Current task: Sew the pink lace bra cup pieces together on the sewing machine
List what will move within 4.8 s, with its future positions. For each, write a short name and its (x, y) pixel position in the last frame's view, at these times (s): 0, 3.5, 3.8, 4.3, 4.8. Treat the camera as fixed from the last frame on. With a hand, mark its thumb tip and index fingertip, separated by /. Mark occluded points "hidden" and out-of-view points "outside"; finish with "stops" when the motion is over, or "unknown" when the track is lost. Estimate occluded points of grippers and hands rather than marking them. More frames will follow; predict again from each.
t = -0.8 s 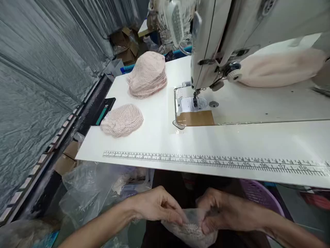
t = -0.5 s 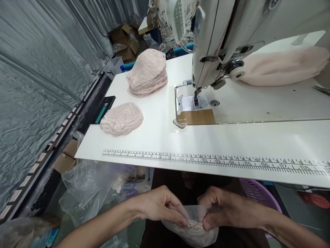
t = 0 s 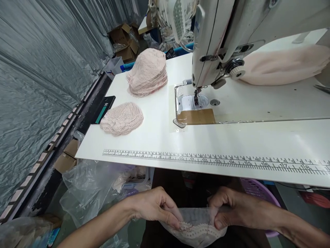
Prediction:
pink lace bra cup piece: hidden (225, 202) (217, 202) (221, 202) (222, 209)
left hand: (184, 230)/(186, 225) (229, 216)/(225, 208) (227, 217)/(227, 208) (218, 215)/(218, 216) (221, 221)/(224, 216)

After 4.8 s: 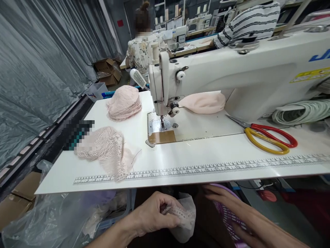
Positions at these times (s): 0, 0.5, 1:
pink lace bra cup piece: (183, 216) (178, 231) (177, 233)
left hand: (181, 227)/(185, 222) outside/(172, 236) outside/(174, 242)
right hand: (230, 217)/(213, 197) outside/(200, 240) outside/(197, 240)

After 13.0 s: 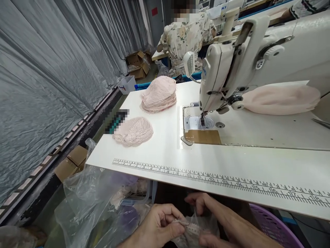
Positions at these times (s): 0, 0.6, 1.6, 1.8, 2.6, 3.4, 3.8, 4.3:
pink lace bra cup piece: (195, 231) (187, 229) (166, 216) (163, 204) (184, 228) (191, 240) (192, 242) (194, 241)
left hand: (188, 225)/(185, 227) (186, 230)/(178, 223) (173, 207)/(166, 208) (163, 188)/(158, 190) (184, 242)/(176, 231) outside/(186, 245) (185, 245)/(186, 242) (185, 237)/(192, 241)

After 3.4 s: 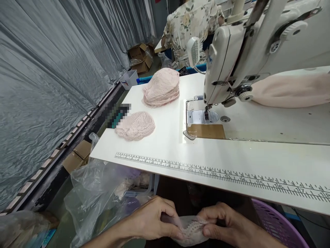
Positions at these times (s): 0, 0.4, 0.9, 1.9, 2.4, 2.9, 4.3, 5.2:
pink lace bra cup piece: (190, 230) (190, 232) (193, 231) (198, 230) (198, 234) (203, 239) (198, 241) (200, 241)
left hand: (188, 241)/(185, 234) (184, 234)/(185, 231) (184, 227)/(191, 231) (188, 238)/(190, 232) (187, 240)/(188, 234) outside/(199, 240) (191, 243)/(191, 238) (187, 238)/(193, 238)
right hand: (198, 232)/(198, 240) (196, 233)/(204, 243) (202, 230)/(203, 237) (207, 229)/(211, 233) (210, 234)/(215, 236) (206, 241)/(208, 245) (206, 247)/outside (211, 240)/outside

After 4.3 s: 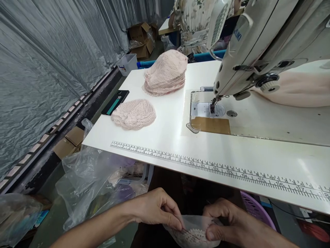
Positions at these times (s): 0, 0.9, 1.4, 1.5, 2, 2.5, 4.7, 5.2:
pink lace bra cup piece: (195, 232) (194, 230) (190, 229) (190, 229) (190, 230) (199, 234) (143, 130) (154, 68)
left hand: (189, 235)/(188, 229) (183, 228)/(188, 227) (183, 230)/(187, 225) (184, 231)/(187, 225) (186, 227)/(189, 225) outside/(190, 234) unknown
right hand: (203, 240)/(208, 244) (207, 231)/(215, 239) (201, 225)/(206, 234) (201, 226)/(206, 234) (203, 228)/(207, 236) (206, 226)/(209, 241) (157, 96)/(166, 113) (166, 35)/(170, 33)

